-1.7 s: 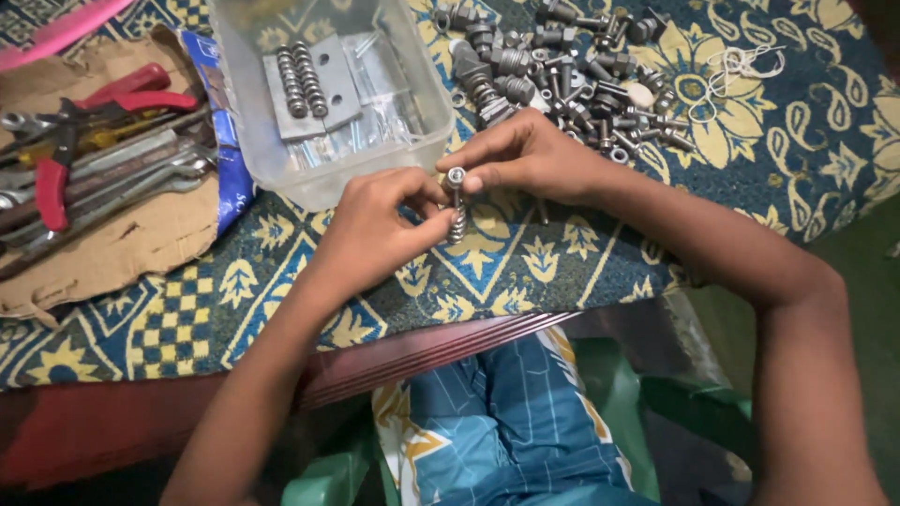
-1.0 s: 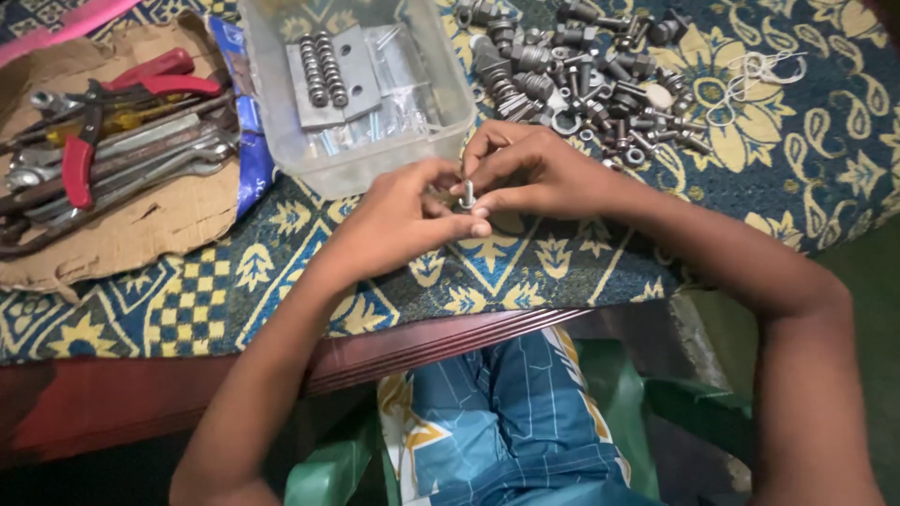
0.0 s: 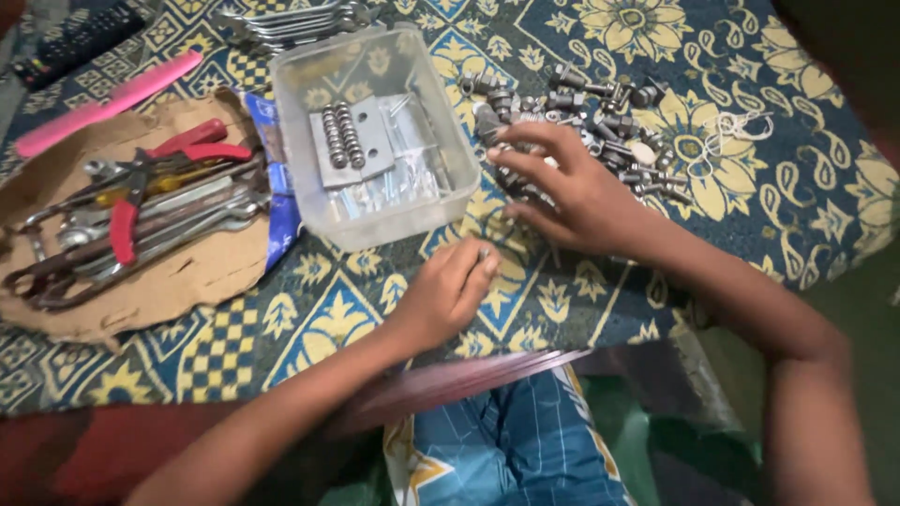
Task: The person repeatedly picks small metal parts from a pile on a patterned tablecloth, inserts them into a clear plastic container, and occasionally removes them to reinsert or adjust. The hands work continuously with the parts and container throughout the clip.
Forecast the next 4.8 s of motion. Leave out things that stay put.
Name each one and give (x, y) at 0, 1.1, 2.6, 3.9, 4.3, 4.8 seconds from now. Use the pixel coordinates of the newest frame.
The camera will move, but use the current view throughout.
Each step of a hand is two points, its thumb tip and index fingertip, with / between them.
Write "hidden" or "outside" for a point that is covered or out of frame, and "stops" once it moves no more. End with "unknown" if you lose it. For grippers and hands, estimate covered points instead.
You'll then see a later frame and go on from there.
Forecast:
long bolt stacked with nuts: (484, 254) (493, 276) (507, 212) (511, 227) (509, 225) (511, 218)
left hand: (493, 264)/(492, 260) (493, 275)/(500, 276) (510, 225)/(511, 195) (511, 235)/(532, 211) (515, 229)/(530, 208) (521, 237)/(519, 196)
right hand: (509, 215)/(490, 156) (479, 196)/(472, 157) (541, 166)/(534, 145) (555, 129)/(546, 111) (562, 132)/(546, 122) (523, 214)/(510, 200)

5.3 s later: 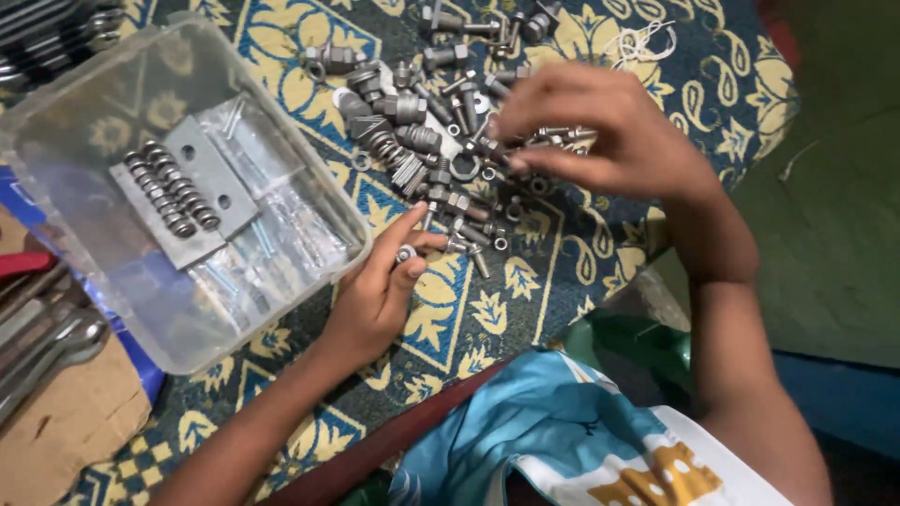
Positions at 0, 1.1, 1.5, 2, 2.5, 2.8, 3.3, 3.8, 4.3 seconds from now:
long bolt stacked with nuts: (405, 256) (412, 262) (412, 261) (412, 265) (412, 266) (414, 267) (409, 269) (404, 313) (444, 347)
short bolt with washers: (566, 98) (566, 98) (566, 98) (560, 101) (553, 105) (550, 107) (573, 90) (495, 259) (472, 312)
left hand: (420, 261)/(415, 208) (427, 265)/(429, 222) (429, 267)/(428, 223) (429, 270)/(431, 226) (428, 272)/(435, 255) (427, 272)/(433, 264) (420, 270)/(431, 268) (447, 308)/(432, 307) (472, 335)/(466, 286)
right hand: (512, 166)/(494, 136) (590, 132)/(587, 113) (595, 105)/(586, 90) (561, 103)/(566, 74) (561, 104)/(556, 83) (560, 106)/(557, 94) (581, 94)/(580, 82) (517, 267)/(508, 251) (486, 316)/(482, 302)

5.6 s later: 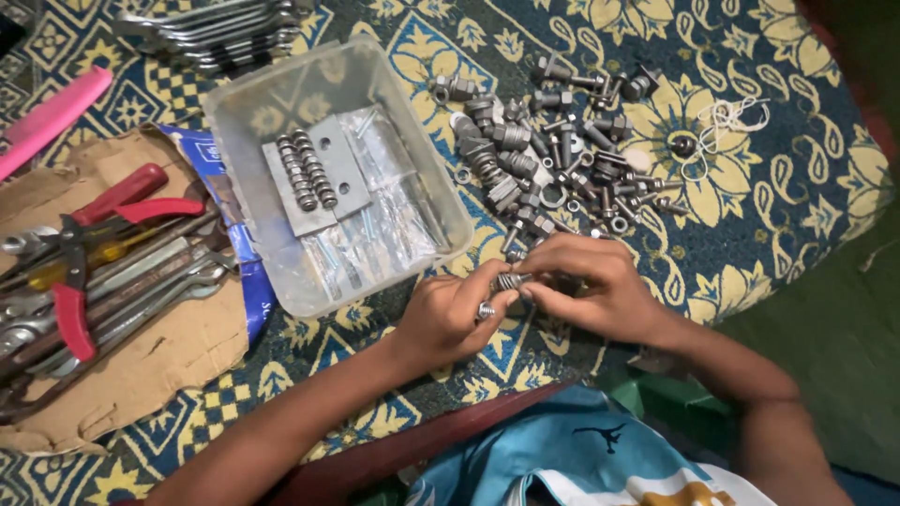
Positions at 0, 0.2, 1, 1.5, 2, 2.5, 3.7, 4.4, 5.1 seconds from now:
long bolt stacked with nuts: (484, 311) (475, 302) (477, 304) (480, 309) (470, 297) (483, 302) (475, 290) (477, 286) (472, 279)
left hand: (509, 298)/(504, 266) (507, 296)/(505, 266) (509, 295)/(498, 249) (508, 298)/(502, 266) (501, 301)/(501, 297) (509, 304)/(502, 286) (500, 284)/(498, 279) (501, 279)/(494, 279) (499, 273)/(488, 275)
right hand: (530, 288)/(523, 272) (530, 293)/(526, 275) (533, 278)/(531, 266) (529, 289)/(527, 276) (520, 310)/(525, 288) (528, 286)/(516, 274) (524, 288)/(518, 263) (525, 279)/(518, 237) (522, 289)/(522, 222)

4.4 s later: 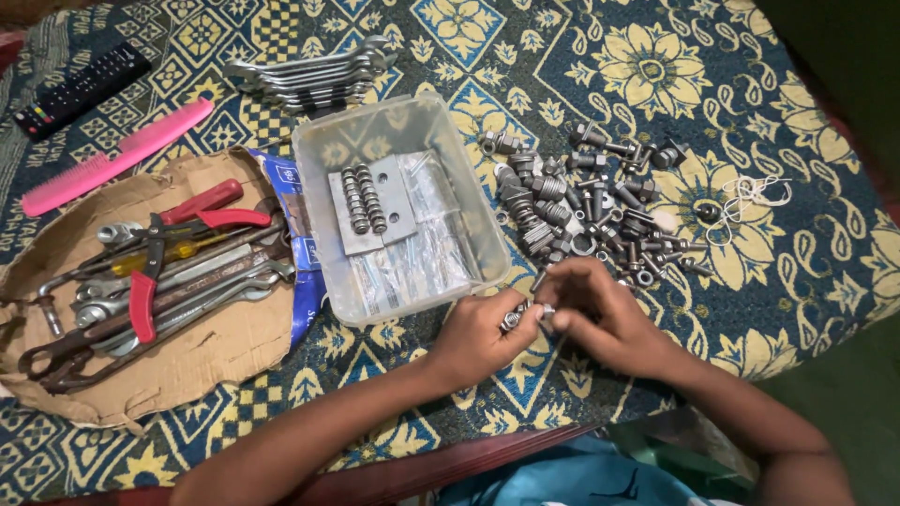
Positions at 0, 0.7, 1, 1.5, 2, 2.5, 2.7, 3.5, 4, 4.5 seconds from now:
long bolt stacked with nuts: (513, 319) (508, 313) (511, 311) (515, 312) (510, 313) (505, 303) (503, 304) (507, 309) (510, 307) (520, 299)
short bolt with washers: (547, 312) (546, 306) (544, 304) (551, 302) (544, 305) (541, 286) hidden hidden hidden hidden
left hand: (537, 314)/(529, 315) (535, 308)/(523, 312) (536, 309)/(525, 312) (535, 312)/(527, 312) (531, 307)/(523, 316) (530, 296)/(522, 273) (535, 304)/(522, 263) (528, 348)/(535, 305) (523, 329)/(523, 309) (509, 288)/(536, 282)
right hand: (558, 319)/(554, 279) (555, 327)/(559, 264) (557, 316)/(557, 259) (554, 320)/(560, 270) (557, 317)/(564, 305) (562, 288)/(563, 272) (564, 290)/(558, 272) (526, 311)/(514, 296) (526, 316)/(518, 293) (527, 310)/(516, 254)

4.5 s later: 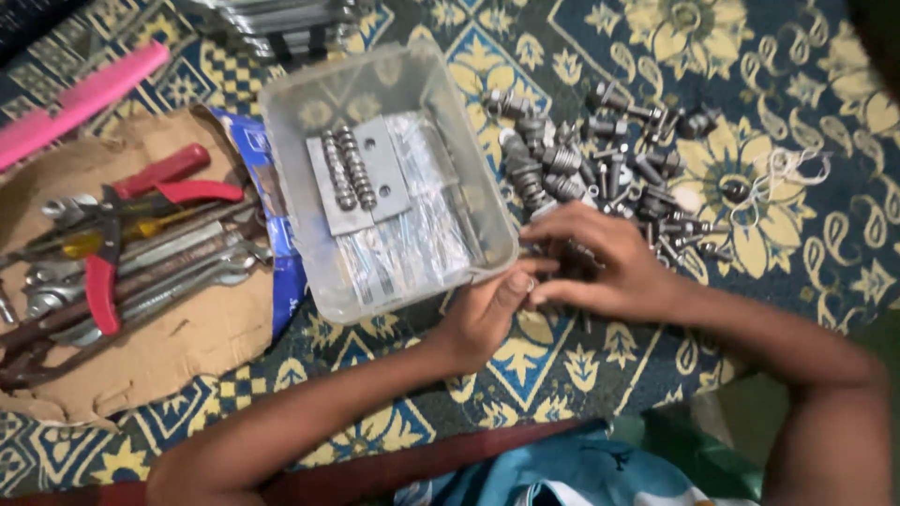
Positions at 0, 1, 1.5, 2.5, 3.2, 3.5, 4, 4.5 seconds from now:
long bolt stacked with nuts: (532, 285) (539, 295) (544, 301) (395, 254) (302, 188) (319, 191) stops
left hand: (520, 275)/(548, 266) (528, 284)/(555, 268) (526, 298)/(551, 284) (525, 271)/(560, 275) (528, 271)/(561, 280) stops
right hand: (540, 299)/(530, 238) (548, 301)/(544, 286) (558, 314)/(553, 298) (465, 192)/(466, 176) (304, 126)/(316, 137) (314, 132)/(325, 131) (359, 235)/(303, 130) (364, 225)/(309, 149)

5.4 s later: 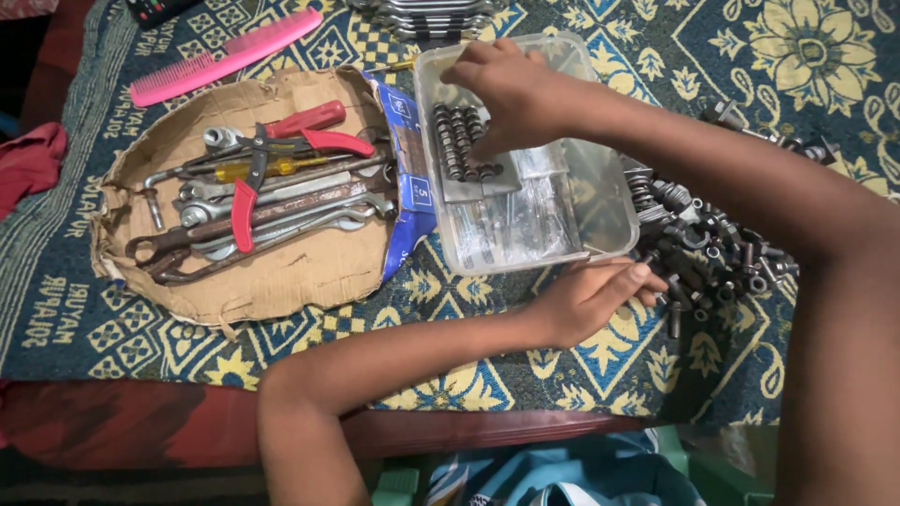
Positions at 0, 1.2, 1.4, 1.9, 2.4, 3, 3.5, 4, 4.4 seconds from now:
left hand: (639, 269)/(657, 288) (639, 268)/(657, 290) (640, 268)/(659, 289) (640, 268)/(659, 288) (648, 276)/(635, 304) (487, 174)/(473, 168) (477, 162)/(463, 153) (484, 163)/(465, 163) (485, 160)/(467, 163)
right hand: (482, 165)/(446, 75) (498, 184)/(470, 98) (497, 184)/(471, 104) (482, 185)/(466, 114) (483, 159)/(458, 103) (488, 103)/(471, 92) (484, 103)/(469, 96) (649, 138)/(643, 128) (618, 204)/(616, 190)

